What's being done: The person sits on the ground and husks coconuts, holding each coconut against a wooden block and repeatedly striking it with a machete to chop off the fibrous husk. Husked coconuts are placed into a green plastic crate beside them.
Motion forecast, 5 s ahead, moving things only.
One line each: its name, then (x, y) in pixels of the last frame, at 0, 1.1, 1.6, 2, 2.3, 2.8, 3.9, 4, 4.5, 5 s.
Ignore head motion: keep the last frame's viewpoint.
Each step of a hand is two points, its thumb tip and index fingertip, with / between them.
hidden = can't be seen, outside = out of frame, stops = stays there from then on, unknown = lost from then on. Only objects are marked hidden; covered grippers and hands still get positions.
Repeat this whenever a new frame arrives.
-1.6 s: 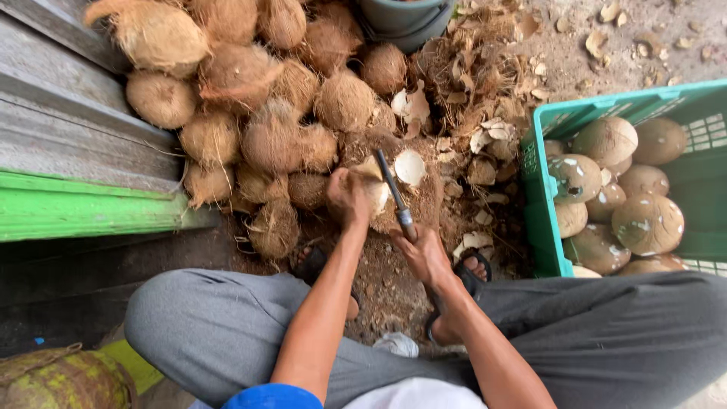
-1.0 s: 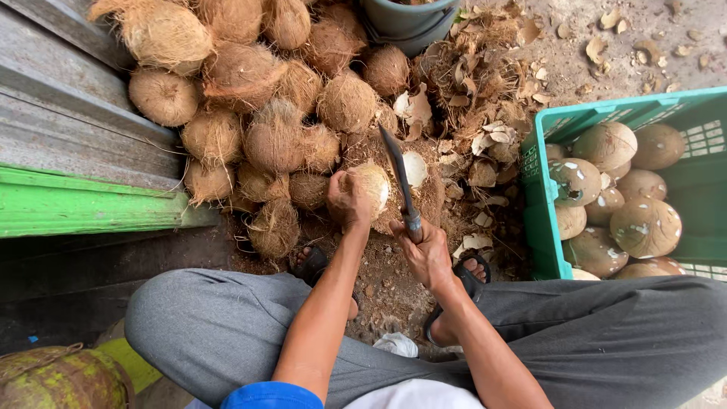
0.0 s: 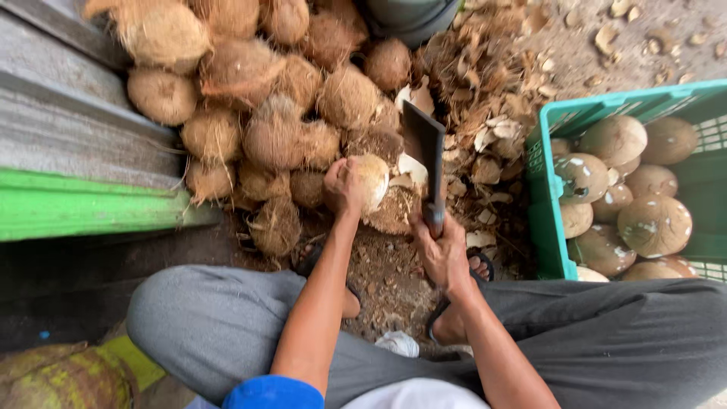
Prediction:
machete with broad dark blade: (432, 176) (401, 177) (409, 179) (401, 188) (394, 188) (404, 194) (402, 194) (403, 181) (417, 177) (413, 187)
left hand: (350, 159)/(352, 165) (351, 155)/(350, 166) (348, 157)/(352, 167) (349, 155)/(353, 168) (349, 157)/(352, 164) (334, 161)/(338, 164) (356, 150)/(357, 161) stops
right hand: (413, 220)/(417, 230) (397, 218)/(404, 233) (396, 220)/(398, 227) (393, 217)/(404, 232) (394, 221)/(405, 238) (399, 224)/(409, 238) (399, 214)/(405, 230) (400, 218)/(403, 229) (402, 215)/(404, 229) (407, 212)/(410, 224)

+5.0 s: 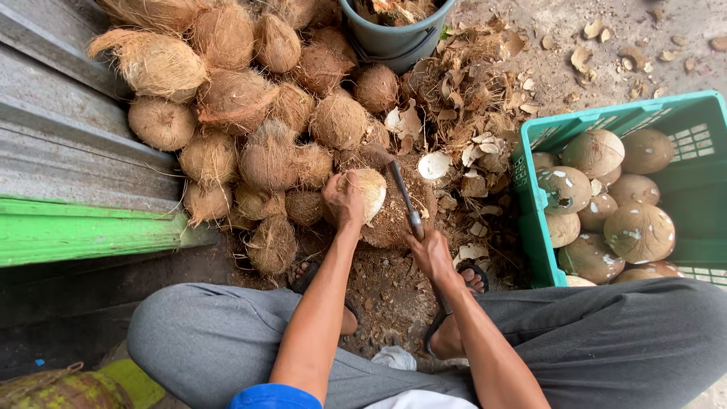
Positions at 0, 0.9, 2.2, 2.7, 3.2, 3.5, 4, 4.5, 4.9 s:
machete with broad dark blade: (407, 202) (406, 197) (399, 207) (428, 185) (457, 186) (427, 184) (399, 201) (413, 204) (431, 184)
right hand: (402, 227)/(405, 239) (397, 229)/(404, 245) (396, 239)/(408, 255) (411, 232)/(414, 242) (414, 225)/(414, 238) (406, 232)/(406, 240) (400, 230)/(406, 239) (404, 234)/(415, 248) (411, 233)/(411, 243)

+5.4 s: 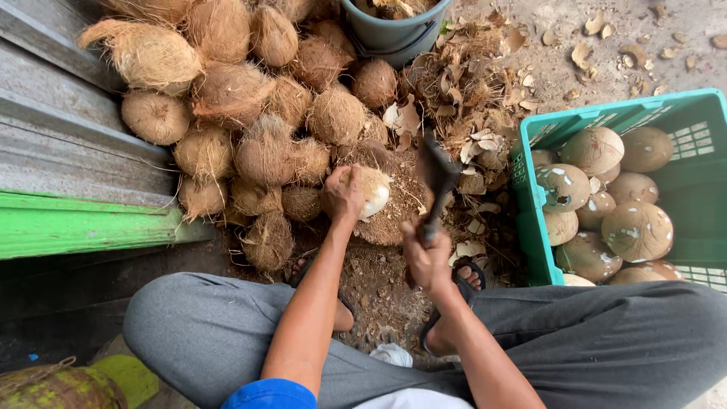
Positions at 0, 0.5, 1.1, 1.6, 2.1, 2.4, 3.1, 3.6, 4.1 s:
machete with broad dark blade: (436, 195) (399, 203) (418, 198) (401, 199) (416, 195) (410, 207) (423, 193) (404, 202) (404, 193)

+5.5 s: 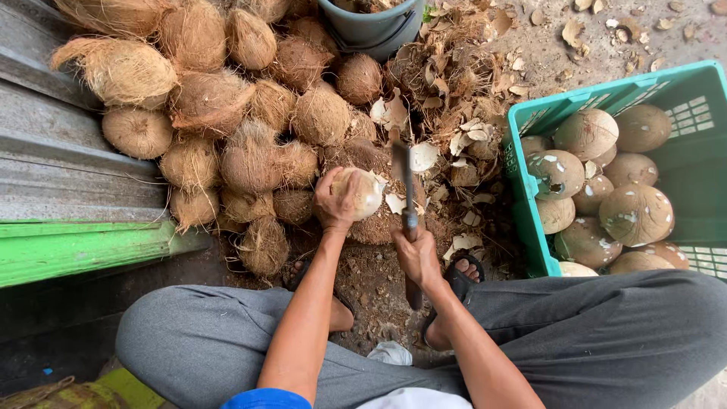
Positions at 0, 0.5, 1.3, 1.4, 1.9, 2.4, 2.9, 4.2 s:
machete with broad dark blade: (409, 200) (389, 207) (387, 201) (394, 193) (394, 192) (396, 198) (389, 203) (402, 190)
left hand: (357, 180)/(342, 172) (344, 184)/(330, 172) (349, 172)/(353, 176) (351, 171)/(352, 173) (353, 172)/(352, 179) (350, 174)/(345, 171) (356, 178)/(350, 178) (350, 176)/(354, 186)

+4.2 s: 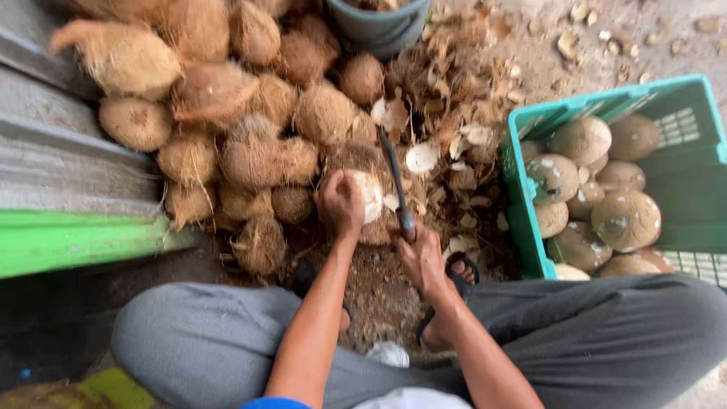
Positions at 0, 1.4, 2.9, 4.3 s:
machete with broad dark blade: (399, 191) (393, 201) (374, 206) (392, 195)
partly shelled pale coconut: (359, 197) (349, 197) (340, 202) (339, 204)
left hand: (348, 176)/(351, 186) (343, 179)/(328, 171) (341, 190)/(321, 181) (328, 186)/(318, 183)
right hand: (397, 240)/(395, 237) (390, 232)/(394, 240) (374, 239)/(383, 251) (384, 229)/(395, 244)

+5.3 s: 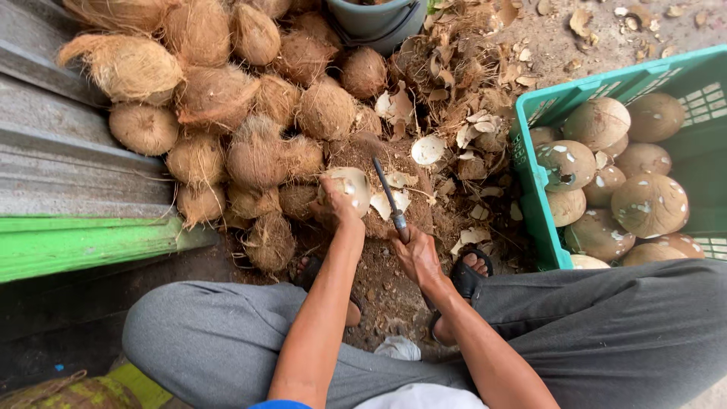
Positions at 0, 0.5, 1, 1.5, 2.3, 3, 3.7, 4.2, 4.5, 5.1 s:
machete with broad dark blade: (391, 200) (379, 199) (392, 208) (437, 172) (403, 187) (392, 193) (400, 189) (397, 194) (396, 202) (385, 205)
partly shelled pale coconut: (345, 193) (348, 194) (344, 194) (343, 193) (361, 187) (360, 187) (362, 193) (360, 195) (358, 196) (355, 200)
left hand: (326, 177)/(317, 203) (330, 178)/(324, 196) (342, 179)/(316, 198) (346, 182)/(313, 186) (342, 158)/(351, 176) (341, 161)/(349, 172) (347, 168)/(353, 174) (348, 172)/(354, 177) (342, 172)/(349, 176) (339, 179)/(340, 184)
right hand: (391, 238)/(393, 244) (386, 232)/(397, 244) (397, 243)/(409, 249) (430, 211)/(437, 211) (400, 222)/(407, 232) (390, 223)/(397, 236) (397, 224)/(405, 236) (395, 225)/(400, 228) (396, 228)/(403, 238) (395, 231)/(396, 239)

